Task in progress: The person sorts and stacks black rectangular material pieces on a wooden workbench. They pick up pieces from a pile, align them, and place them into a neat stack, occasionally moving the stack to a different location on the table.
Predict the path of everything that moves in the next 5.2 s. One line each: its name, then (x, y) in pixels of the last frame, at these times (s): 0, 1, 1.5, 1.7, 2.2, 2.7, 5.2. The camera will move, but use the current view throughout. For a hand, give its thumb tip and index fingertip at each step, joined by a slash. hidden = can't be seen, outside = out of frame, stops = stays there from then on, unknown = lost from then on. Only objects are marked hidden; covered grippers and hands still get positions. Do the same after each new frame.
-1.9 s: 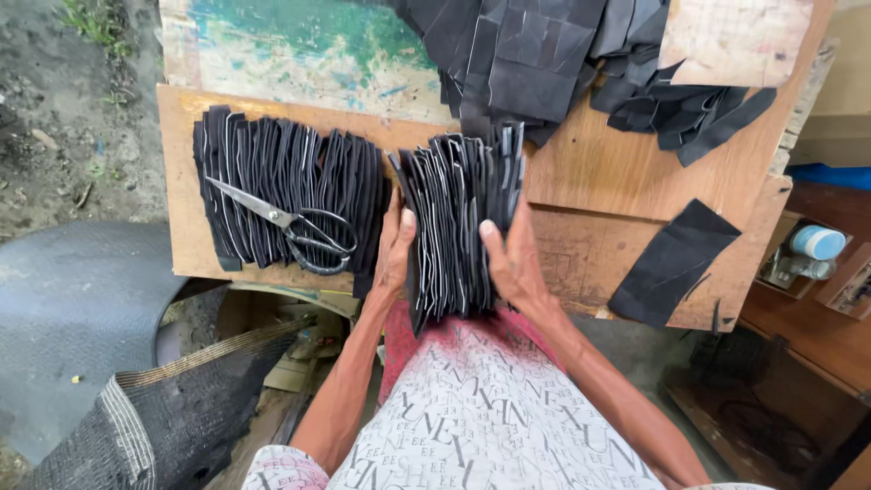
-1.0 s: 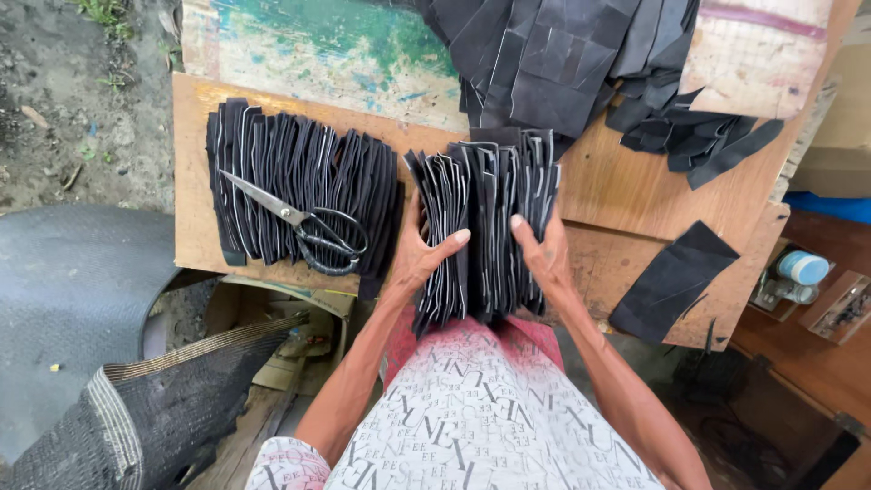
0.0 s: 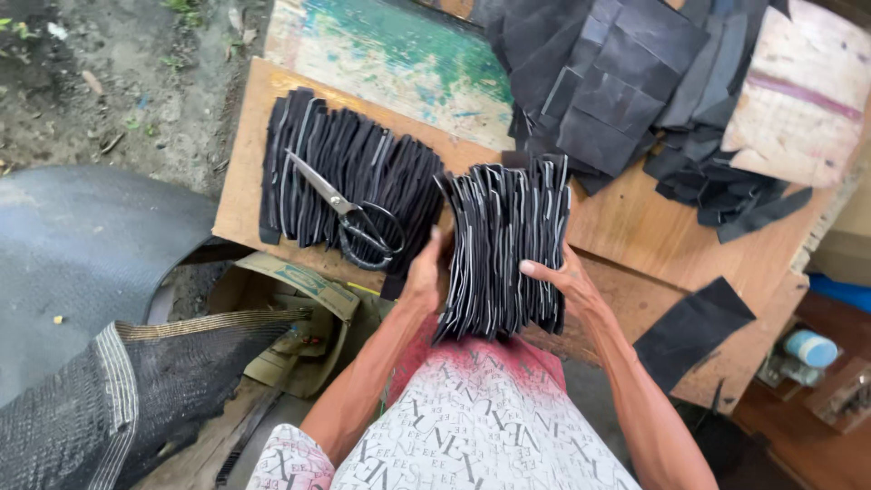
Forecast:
thick stack of black rectangular pieces: (504, 249) (338, 69) (303, 2) outside outside (448, 273) (448, 273)
left hand: (450, 235)/(467, 221) (289, 23)/(311, 5) outside (210, 7)/(205, 16) (253, 52)/(248, 70) (102, 100)/(117, 88) unknown
right hand: (527, 269)/(538, 233) (404, 48)/(379, 63) outside/(345, 1) outside outside outside outside

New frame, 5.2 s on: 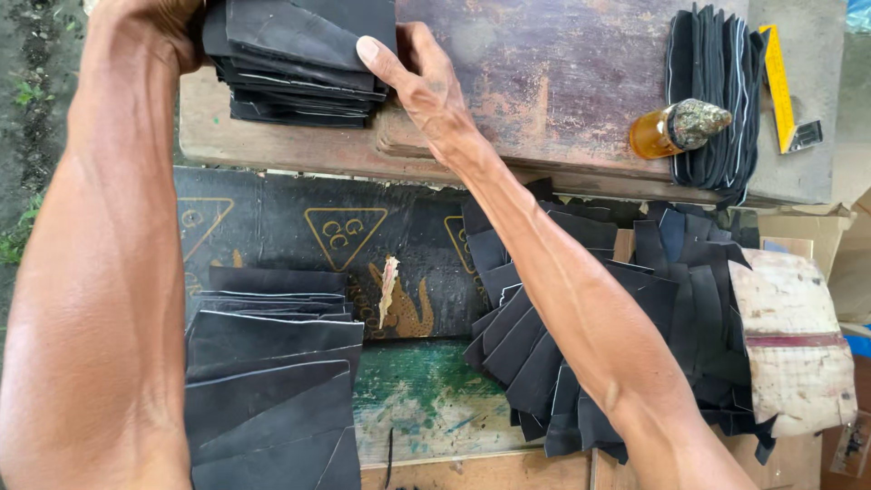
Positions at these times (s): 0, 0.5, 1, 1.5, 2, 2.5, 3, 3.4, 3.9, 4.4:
neat stack of black rectangular pieces: (302, 57) (313, 23) (361, 110) outside outside outside outside outside stops
right hand: (369, 56)/(376, 36) (463, 96)/(479, 59) (476, 167)/(485, 131) outside outside outside outside outside outside outside

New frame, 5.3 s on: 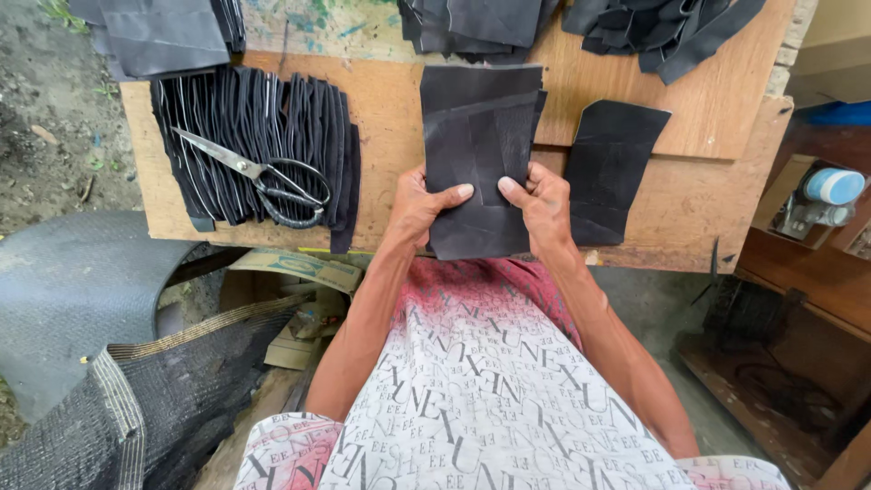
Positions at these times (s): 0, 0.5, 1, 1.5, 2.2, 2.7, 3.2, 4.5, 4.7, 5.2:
black patchwork sheet: (478, 163) (469, 181) (471, 190) (624, 135) (585, 135) (614, 159) (614, 159) hidden hidden hidden
black patchwork sheet: hidden (528, 116) (528, 116) (528, 116) (497, 168) (461, 151) (486, 163) (635, 152) stops
black patchwork sheet: hidden hidden hidden hidden (448, 105) (448, 105) hidden (480, 155) (486, 156) (505, 182)
left hand: (469, 189)/(463, 169) (441, 134)/(439, 128) (433, 128)/(436, 122) (429, 155)/(416, 121) (480, 185)/(463, 153) (452, 164)/(441, 134) (466, 152)/(464, 132) (460, 169)/(458, 148) (452, 167)/(443, 139) (460, 163)/(458, 153)
right hand: (502, 183)/(502, 166) (493, 234)/(486, 191) (502, 224)/(492, 194) (616, 185)/(634, 146) (585, 177)/(605, 134) (610, 182)/(623, 159) (517, 198)/(517, 176) (529, 194)/(545, 161) (532, 207)/(531, 185) (543, 210)/(540, 194)

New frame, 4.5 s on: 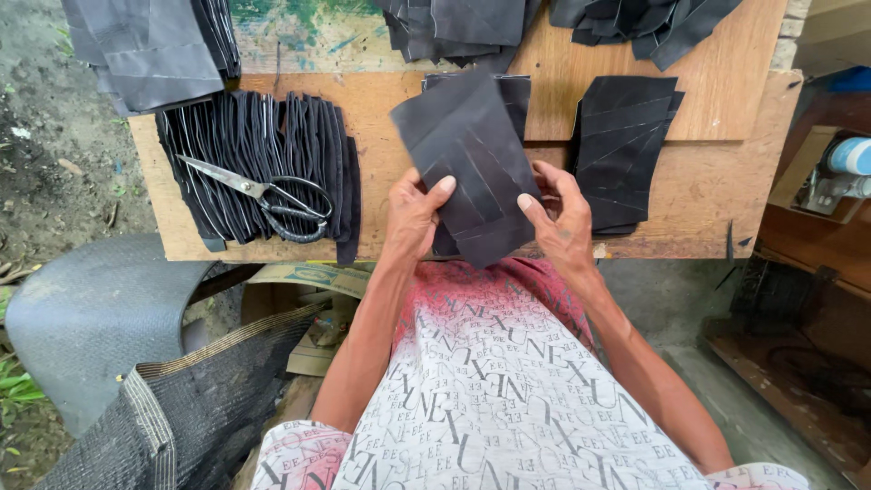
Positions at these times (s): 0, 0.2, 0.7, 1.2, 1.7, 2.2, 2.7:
black patchwork sheet: (470, 166) (475, 167) (497, 189) (624, 151) stops
black patchwork sheet: (514, 102) (514, 102) (514, 102) (514, 102) (485, 185) (526, 171) (521, 170)
left hand: (452, 180)/(449, 159) (444, 179)/(433, 152) (453, 174)/(450, 164) (425, 185)/(416, 154) (470, 195)/(458, 165) (499, 236)/(502, 217) (488, 213)/(491, 204)
right hand: (522, 199)/(535, 165) (527, 211)/(525, 189) (540, 213)/(535, 197) (574, 201)/(575, 177) (505, 198)/(511, 168) (546, 178)/(550, 162) (541, 181)/(548, 158)

